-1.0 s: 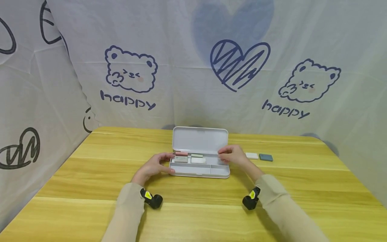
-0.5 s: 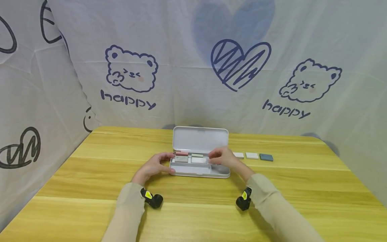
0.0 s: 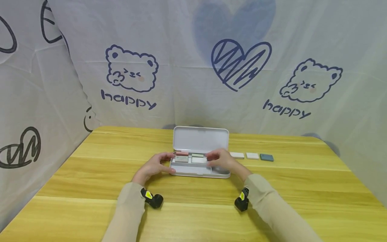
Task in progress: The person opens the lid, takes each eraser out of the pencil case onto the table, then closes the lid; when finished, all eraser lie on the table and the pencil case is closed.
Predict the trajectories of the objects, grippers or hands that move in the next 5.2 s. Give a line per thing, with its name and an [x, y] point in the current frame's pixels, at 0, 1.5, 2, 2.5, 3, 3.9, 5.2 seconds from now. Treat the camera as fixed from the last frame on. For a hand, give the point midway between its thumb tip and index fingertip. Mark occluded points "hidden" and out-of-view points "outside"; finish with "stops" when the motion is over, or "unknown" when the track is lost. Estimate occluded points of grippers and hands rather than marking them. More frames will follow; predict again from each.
white eraser: [199, 160] [196, 159] [200, 156] [209, 155] [222, 154] [237, 157] [238, 162]
right hand: [205, 158] [201, 155] [204, 152] [213, 151] [224, 152] [238, 155] [240, 160]

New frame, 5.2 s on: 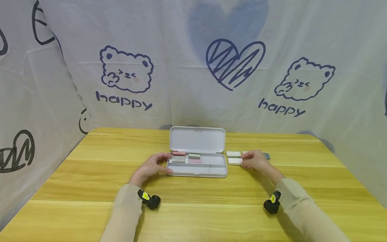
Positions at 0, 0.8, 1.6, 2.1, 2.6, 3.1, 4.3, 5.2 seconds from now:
right hand: [237, 159] [236, 156] [222, 154] [209, 154] [202, 156] [199, 158] stops

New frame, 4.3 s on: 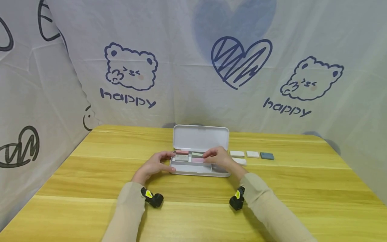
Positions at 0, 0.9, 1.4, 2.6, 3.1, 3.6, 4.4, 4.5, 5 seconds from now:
light pink eraser: [198, 160] [198, 160] [200, 157] [217, 157] [229, 159] [241, 161] [255, 161] stops
right hand: [202, 157] [200, 156] [204, 153] [220, 154] [232, 156] [242, 158] [254, 157] stops

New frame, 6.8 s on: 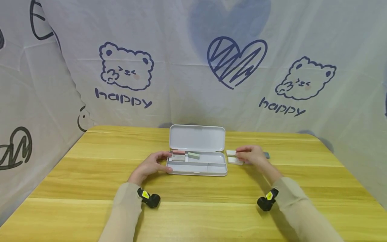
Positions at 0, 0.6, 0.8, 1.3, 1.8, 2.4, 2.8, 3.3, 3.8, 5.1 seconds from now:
pale green eraser: [193, 155] [193, 155] [193, 155] [193, 155] [193, 155] [193, 155] [194, 156] [194, 156] [196, 152] [218, 159]
right hand: [233, 151] [218, 149] [213, 149] [203, 150] [197, 153] [196, 154] [196, 155] [197, 153] [200, 150] [220, 155]

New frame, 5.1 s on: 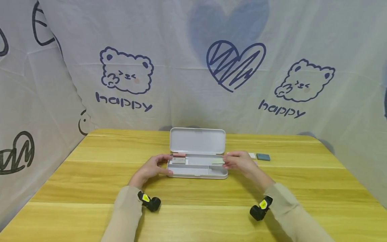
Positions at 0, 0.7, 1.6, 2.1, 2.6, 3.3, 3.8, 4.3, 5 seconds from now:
pale green eraser: [218, 161] [239, 165] [263, 162] stops
right hand: [220, 157] [239, 160] [264, 157] [263, 159] [263, 162] [264, 158] [252, 154] [238, 152] [217, 152]

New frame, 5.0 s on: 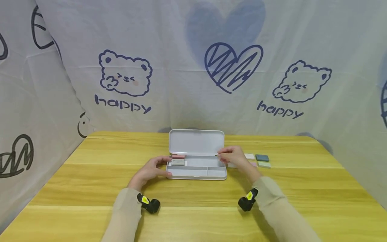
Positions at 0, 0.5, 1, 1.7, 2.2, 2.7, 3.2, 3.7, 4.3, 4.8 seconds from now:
light gray eraser: [178, 162] [178, 162] [178, 162] [178, 162] [178, 162] [178, 162] [179, 161] [182, 160] [193, 159] [206, 160]
right hand: [216, 153] [199, 157] [187, 158] [182, 160] [183, 160] [182, 161] [183, 159] [186, 158] [197, 158] [210, 158]

